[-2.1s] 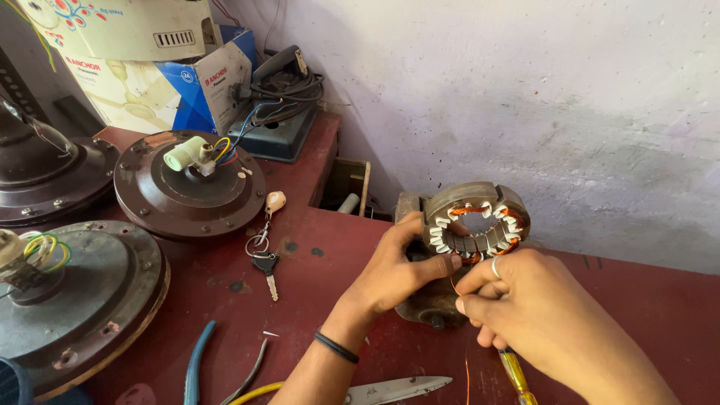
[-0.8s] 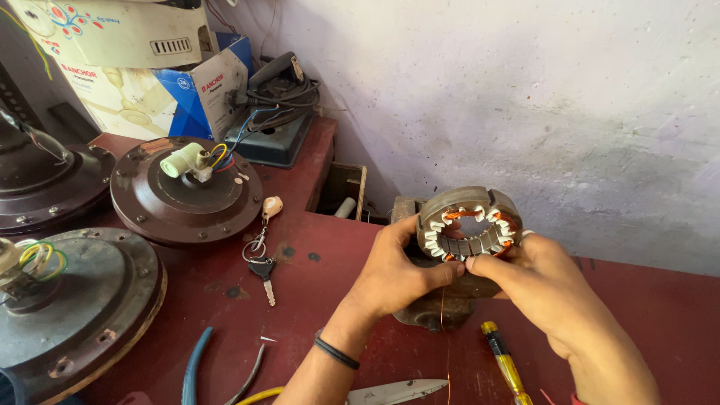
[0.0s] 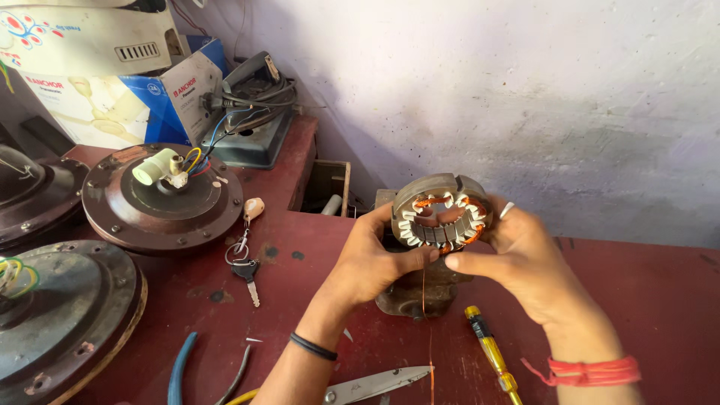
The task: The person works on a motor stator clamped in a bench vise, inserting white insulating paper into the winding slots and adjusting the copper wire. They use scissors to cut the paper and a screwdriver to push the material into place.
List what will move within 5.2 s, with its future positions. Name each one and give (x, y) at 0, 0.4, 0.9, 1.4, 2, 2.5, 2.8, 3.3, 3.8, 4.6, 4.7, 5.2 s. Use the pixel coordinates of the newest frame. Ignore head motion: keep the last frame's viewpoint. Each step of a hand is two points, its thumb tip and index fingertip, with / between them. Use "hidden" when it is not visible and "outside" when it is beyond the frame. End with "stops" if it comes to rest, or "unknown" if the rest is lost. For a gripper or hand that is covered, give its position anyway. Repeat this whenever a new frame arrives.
motor stator with copper windings: (442, 213) (440, 211) (434, 198) (441, 199) (454, 207) stops
yellow-handled scissors: (338, 394) (338, 394) (338, 394) (338, 394) (338, 394) outside outside stops
pliers with one blue handle: (206, 379) (206, 379) (206, 379) (206, 379) (206, 379) (206, 379) (206, 379) outside outside outside stops
left hand: (435, 256)/(432, 215) (436, 254)/(428, 213) (372, 204)/(409, 190) (376, 213)/(399, 217) (353, 296)/(354, 270) outside outside outside outside outside outside outside
right hand: (456, 261)/(453, 208) (447, 255)/(450, 214) (498, 233)/(474, 224) (497, 237)/(476, 230) (477, 254)/(467, 243) (469, 324)/(465, 309) (472, 338)/(465, 332) (478, 360)/(470, 353) (477, 362)/(467, 356) (475, 355)/(467, 349) stops

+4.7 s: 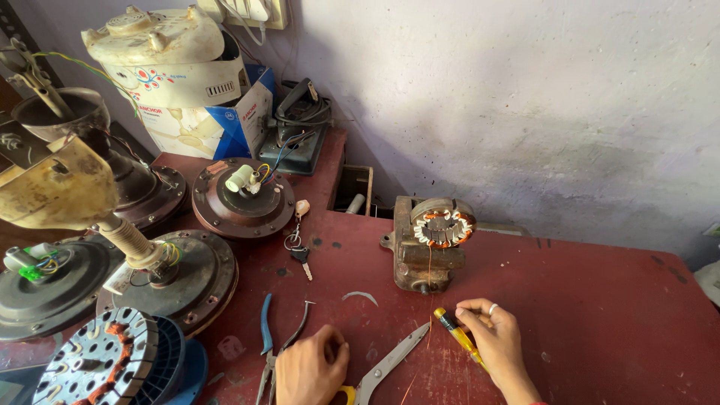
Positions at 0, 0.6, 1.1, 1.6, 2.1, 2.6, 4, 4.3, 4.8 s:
loose copper wire lead: (430, 290) (430, 290) (430, 290) (430, 290) (430, 290) (431, 288) (429, 303) stops
left hand: (344, 349)/(338, 346) (342, 347)/(335, 344) (185, 307)/(232, 283) (305, 349)/(293, 315) (391, 338)/(373, 288) (443, 241)/(432, 201) (445, 247)/(437, 227) (444, 246)/(436, 227) (445, 255)/(428, 217)
right hand: (461, 311)/(457, 308) (460, 312)/(456, 309) (614, 328)/(598, 319) (529, 338)/(563, 317) (503, 332)/(519, 318) (434, 289)/(432, 293) (423, 318)/(421, 315) (422, 318)/(419, 317) (421, 317)/(423, 323)

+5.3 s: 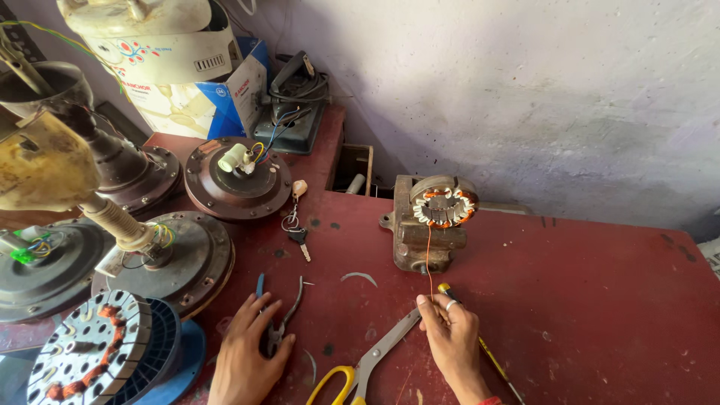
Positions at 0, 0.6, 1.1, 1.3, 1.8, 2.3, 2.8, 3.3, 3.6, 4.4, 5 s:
yellow-handled scissors: (372, 357) (372, 357) (385, 345) (387, 342) (333, 315) (320, 315) stops
left hand: (289, 336)/(280, 297) (319, 301)/(310, 276) (411, 350)/(401, 310) (401, 349)/(395, 324) (328, 336)/(338, 320) (327, 330)/(328, 316) (327, 329)/(329, 315) (328, 328)/(329, 313) (328, 328)/(329, 315) (328, 319)/(325, 308) (347, 184)/(344, 177)
right hand: (422, 299)/(419, 306) (423, 298)/(419, 313) (427, 304)/(420, 312) (431, 299)/(425, 312) (441, 294)/(427, 312) (427, 269)/(423, 279) (428, 269)/(405, 275) (427, 271)/(422, 271) (424, 273)/(423, 272) (425, 276)/(418, 294) (488, 261)/(471, 271)

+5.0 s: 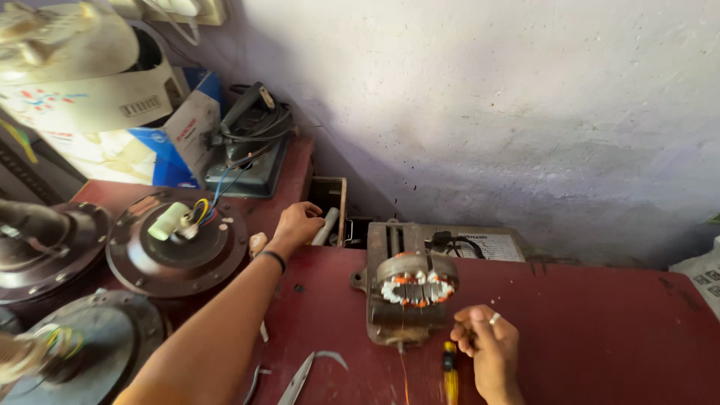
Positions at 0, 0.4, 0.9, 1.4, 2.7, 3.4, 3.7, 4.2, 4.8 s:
roll of white insulating paper: (326, 226) (302, 233) (284, 228) (314, 209) outside outside outside (358, 354) (359, 368)
left hand: (323, 220)/(320, 211) (319, 227)/(306, 224) (295, 222)/(283, 214) (308, 165)/(318, 168) (363, 341)/(388, 347) (366, 351)/(393, 365) (372, 367)/(396, 397) (374, 373)/(383, 355) (359, 352)/(373, 366)
right hand: (478, 313)/(460, 321) (473, 360)/(465, 370) (471, 377)/(468, 386) (466, 373)/(461, 384) (410, 326)/(404, 332) (421, 331)/(412, 336) (404, 377)/(393, 359) (391, 365)/(386, 367) (375, 384)/(373, 391)

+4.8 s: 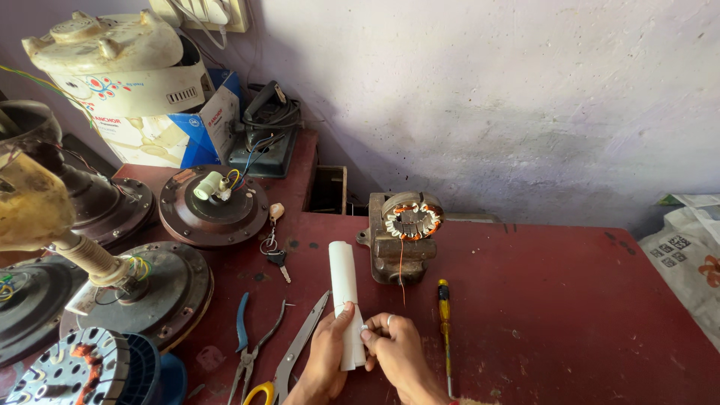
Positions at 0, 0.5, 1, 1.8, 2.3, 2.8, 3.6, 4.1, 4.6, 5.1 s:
yellow-handled scissors: (288, 360) (288, 360) (288, 360) (288, 360) (288, 360) (288, 360) (288, 360) (275, 355) (341, 358) (331, 346)
roll of white insulating paper: (347, 305) (347, 309) (338, 289) (340, 279) (327, 192) (337, 199) (325, 204) stops
small piece of white paper: hidden hidden (351, 347) (419, 300) (469, 302) (466, 299) (344, 295) (284, 286) (324, 286) (322, 277)
left hand: (347, 303)/(360, 317) (355, 308)/(359, 315) (355, 297)/(352, 300) (340, 289)/(346, 275) (318, 190)/(328, 192) (337, 193)/(324, 179) (341, 308)/(350, 310) (278, 291)/(289, 289) (318, 286)/(329, 290) (317, 282)/(326, 286)
right hand: (362, 331)/(361, 337) (363, 339)/(362, 345) (351, 349)/(358, 354) (428, 293)/(415, 297) (472, 295)/(468, 303) (477, 295)/(469, 298) (346, 297)/(347, 291) (258, 377)/(268, 371) (359, 402)/(379, 355) (346, 386)/(354, 356)

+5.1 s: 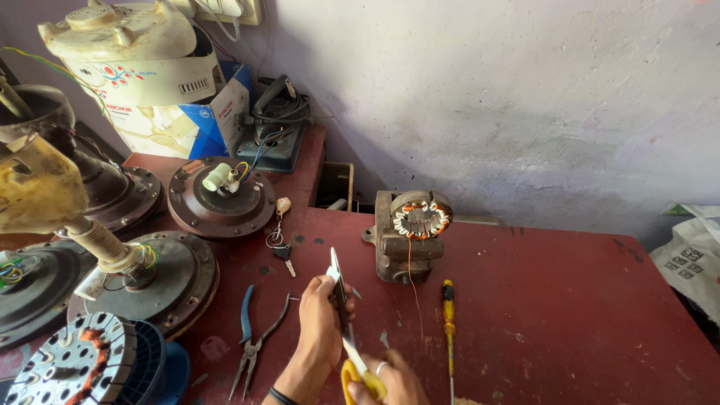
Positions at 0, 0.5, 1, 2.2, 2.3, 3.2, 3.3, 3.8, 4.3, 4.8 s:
yellow-handled scissors: (349, 341) (365, 334) (369, 337) (368, 337) (369, 337) (369, 341) (370, 343) (366, 350) (395, 331) (507, 320)
small piece of white paper: (333, 275) (341, 270) (350, 277) (357, 287) (357, 287) (357, 291) (357, 293) (352, 303) (357, 278) hidden
left hand: (328, 279)/(337, 284) (335, 268)/(346, 273) (344, 278)/(348, 277) (349, 286)/(353, 285) (350, 286)/(353, 286) (349, 290)/(352, 289) (349, 291)/(352, 290) (344, 300)/(349, 302) (325, 306)/(327, 301) (361, 295)/(354, 270)
right hand: (353, 384)/(361, 355) (367, 372)/(363, 352) (358, 400)/(373, 345) (357, 398)/(369, 361) (357, 398)/(369, 361) (358, 399)/(371, 371) (358, 401)/(370, 371) outside/(372, 385) (377, 392)/(404, 336) (488, 352)/(521, 332)

